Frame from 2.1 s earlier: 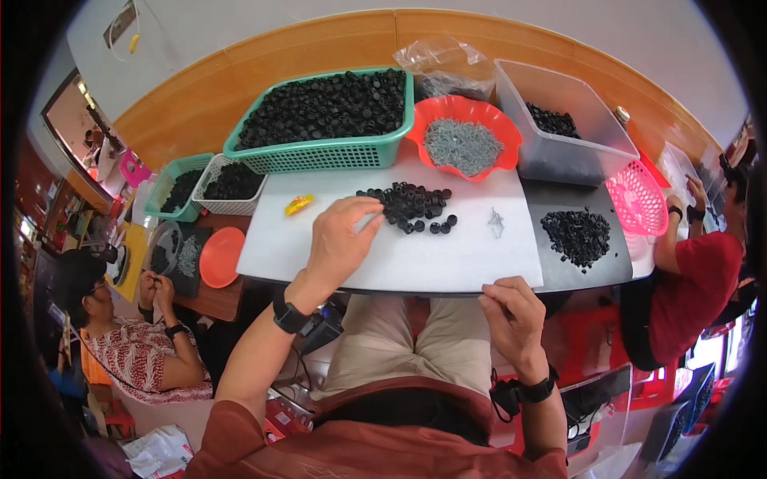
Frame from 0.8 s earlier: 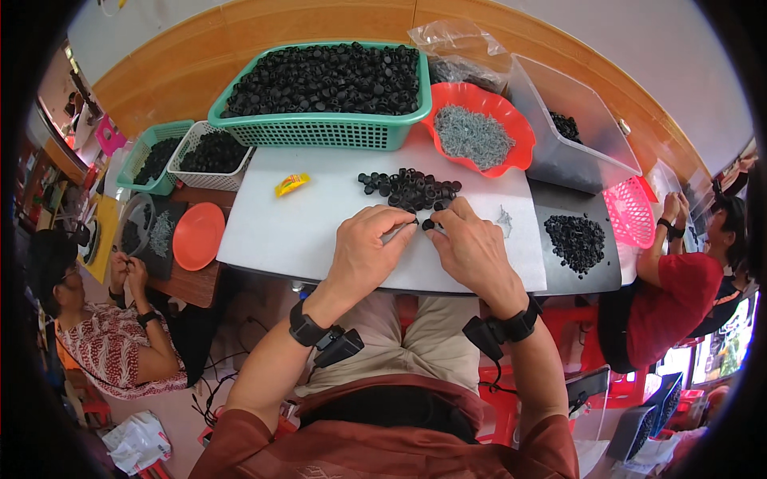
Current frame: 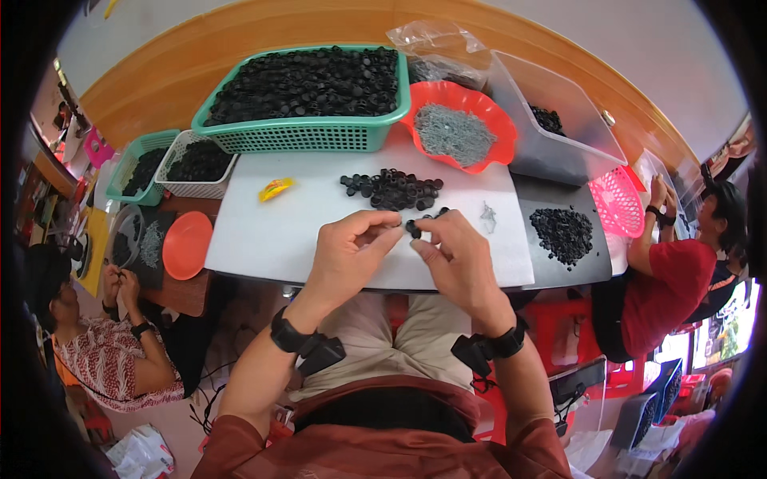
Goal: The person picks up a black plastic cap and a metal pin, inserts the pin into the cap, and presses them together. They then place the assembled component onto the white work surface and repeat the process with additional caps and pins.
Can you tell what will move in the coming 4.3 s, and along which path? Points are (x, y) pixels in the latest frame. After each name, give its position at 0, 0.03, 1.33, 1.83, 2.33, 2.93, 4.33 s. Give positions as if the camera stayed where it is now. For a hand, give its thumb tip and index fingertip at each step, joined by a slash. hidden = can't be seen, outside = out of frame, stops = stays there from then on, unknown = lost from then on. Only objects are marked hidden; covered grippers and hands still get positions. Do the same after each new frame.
small black plastic insert: (416, 232) (414, 238) (422, 260) (422, 260) (434, 263) (451, 266) (457, 284)
left hand: (396, 234)/(399, 220) (397, 237)/(400, 222) (415, 267)/(420, 258) (417, 266)/(421, 257) (446, 259)/(445, 256) (441, 263)/(450, 263) (450, 281)/(457, 272)
right hand: (417, 247)/(419, 227) (416, 251)/(417, 230) (491, 231)/(492, 224) (491, 229)/(492, 215) (461, 268)/(472, 249) (464, 273)/(468, 260) (464, 289)/(466, 282)

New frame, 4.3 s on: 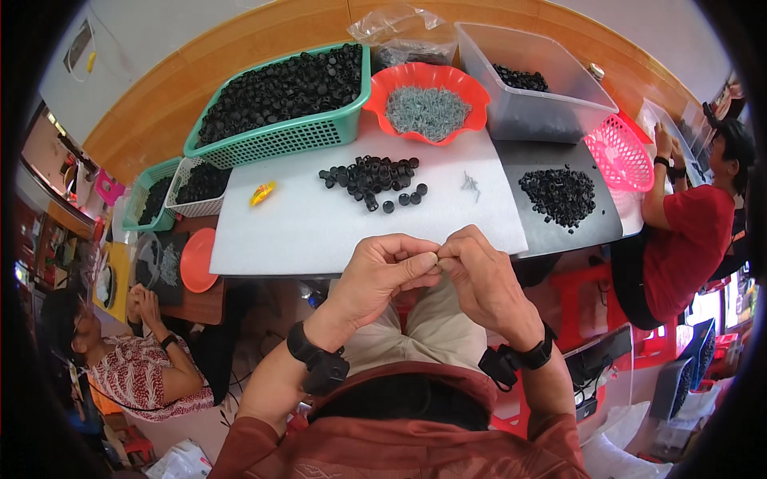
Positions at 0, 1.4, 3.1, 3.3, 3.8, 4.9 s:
black plastic cap: (415, 198) (415, 198) (430, 216) (443, 235) (458, 247) (436, 237)
small black plastic insert: (436, 259) (434, 250) (477, 237) (469, 231) (471, 229) (467, 240)
thin metal pin: hidden (436, 246) (472, 234) (464, 228) (467, 225) (460, 237)
left hand: (427, 256)/(437, 247) (419, 241)/(431, 234) (433, 225)/(427, 218) (446, 245)/(443, 226) (450, 244)/(459, 235) (422, 235)/(431, 224)
right hand: (443, 263)/(444, 256) (432, 261)/(436, 236) (470, 245)/(480, 230) (463, 240)/(471, 224) (465, 235)/(474, 221) (460, 250)/(470, 233)

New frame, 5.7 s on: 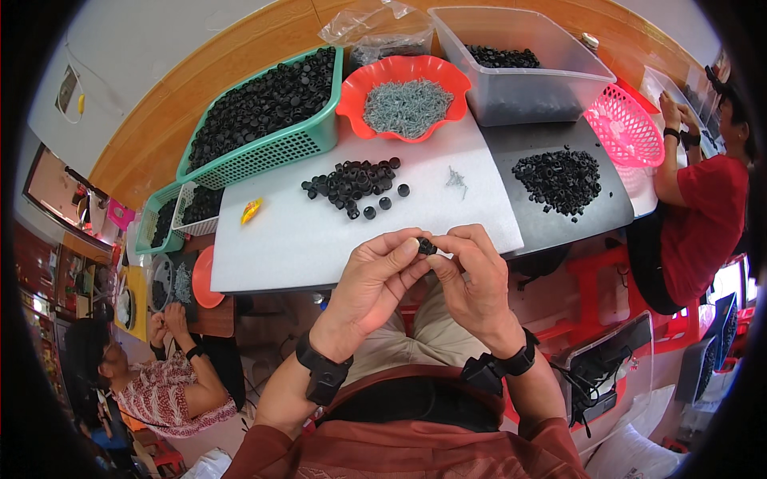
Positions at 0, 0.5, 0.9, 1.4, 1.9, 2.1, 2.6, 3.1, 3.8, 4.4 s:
black plastic cap: (424, 245) (430, 248) (432, 250) (434, 251) (437, 252) (440, 254) (444, 250) (441, 261) (444, 278) (448, 288)
left hand: (406, 243)/(417, 232) (413, 247)/(426, 239) (417, 250)/(429, 241) (421, 251)/(432, 241) (425, 253)/(436, 243) (429, 256)/(439, 246) (435, 254)/(448, 242) (425, 259)/(433, 244) (429, 273)/(435, 262) (434, 283)/(438, 269)
right hand: (432, 258)/(433, 239) (434, 258)/(437, 240) (437, 260)/(439, 242) (439, 260)/(441, 241) (440, 259)/(443, 242) (444, 260)/(446, 246) (440, 256)/(450, 246) (435, 271)/(440, 245) (440, 285)/(443, 267) (441, 301)/(447, 280)

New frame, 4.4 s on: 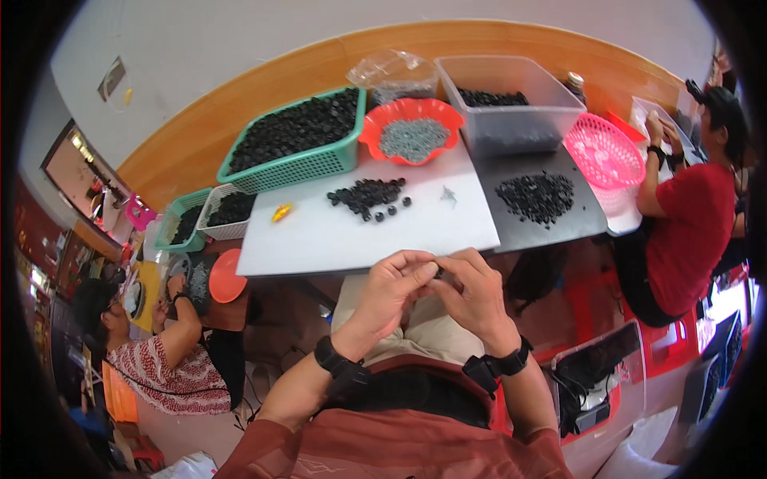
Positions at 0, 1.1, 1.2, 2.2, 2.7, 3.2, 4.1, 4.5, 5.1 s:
small black plastic insert: hidden hidden hidden hidden hidden hidden hidden (364, 215) (407, 212)
left hand: (426, 265)/(431, 257) (293, 134)/(293, 125) (292, 141)/(292, 130) (368, 228)/(367, 215) (371, 232)/(368, 216) (366, 230)/(363, 214) (337, 217)/(336, 203) (338, 217)/(338, 205) (355, 224)/(355, 212)
right hand: (432, 284)/(437, 264) (485, 290)/(489, 280) (487, 291)/(491, 281) (430, 238)/(428, 224) (406, 223)/(403, 214) (403, 223)/(405, 217) (371, 224)/(372, 212) (371, 223)/(374, 213) (414, 219)/(415, 208)

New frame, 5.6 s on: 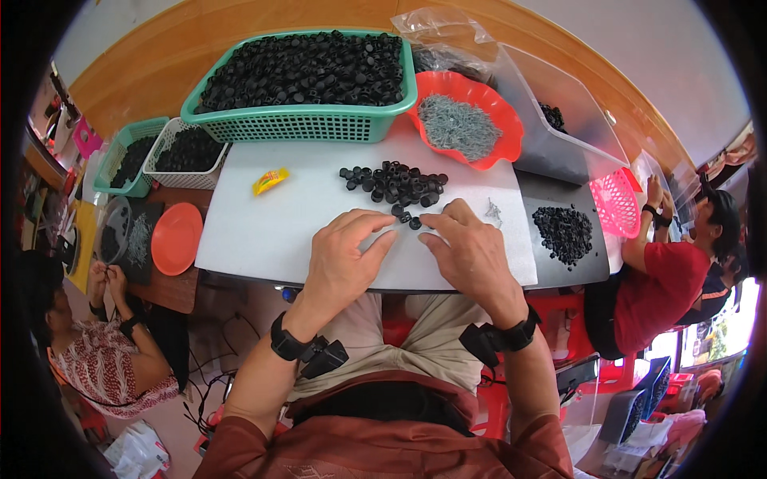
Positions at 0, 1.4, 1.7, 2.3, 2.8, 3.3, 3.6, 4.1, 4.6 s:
small black plastic insert: hidden (450, 232) (450, 232) hidden hidden (461, 245) (461, 252) (464, 258) (469, 264)
left hand: (389, 237)/(389, 218) (410, 255)/(410, 245) (412, 253)/(412, 244) (445, 240)/(451, 226) (455, 247)/(467, 234) (453, 247)/(458, 236) (449, 249)/(455, 239) (451, 257)/(457, 247) (457, 266)/(461, 256)
right hand: (429, 238)/(427, 225) (499, 230)/(501, 223) (499, 232)/(502, 227) (504, 227)/(506, 218) (504, 238)/(501, 222) (483, 261)/(486, 251) (474, 267)/(481, 256) (474, 272)/(479, 264) (473, 274)/(477, 260)

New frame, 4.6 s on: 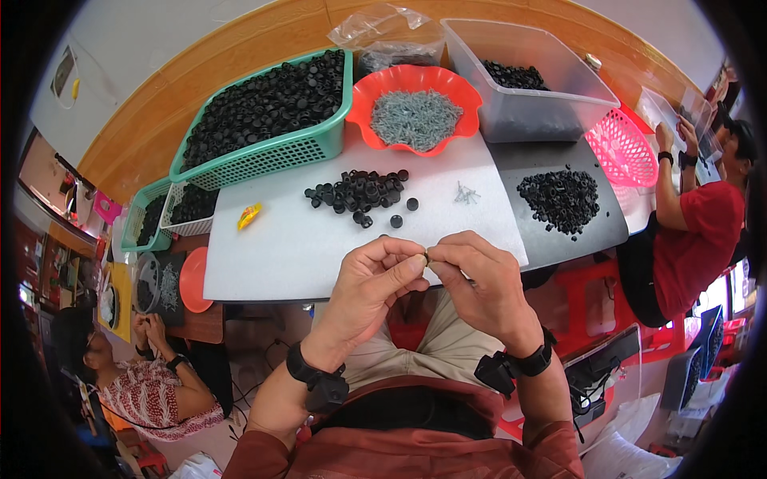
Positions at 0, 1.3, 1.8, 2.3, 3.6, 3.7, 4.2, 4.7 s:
black plastic cap: hidden (384, 241) (384, 241) (385, 242) (394, 250) (394, 250) (398, 250) (403, 256)
small black plastic insert: (425, 257) (435, 263) (442, 268) (455, 261) (418, 259) (413, 257) stops
thin metal pin: hidden (435, 257) (442, 256) (449, 256) (413, 255) (408, 253) (404, 253) (417, 263)
left hand: (415, 262)/(421, 250) (418, 264)/(428, 252) (425, 270)/(432, 260) (384, 253)/(382, 235) (375, 247)/(388, 236) (374, 246)/(389, 235) (376, 246)/(391, 237) (384, 252)/(399, 243)
right hand: (436, 267)/(433, 252) (434, 278)/(436, 254) (435, 275)/(445, 257) (450, 268)/(459, 250) (417, 267)/(422, 248) (414, 265)/(418, 245) (409, 264)/(413, 245) (407, 271)/(415, 252)

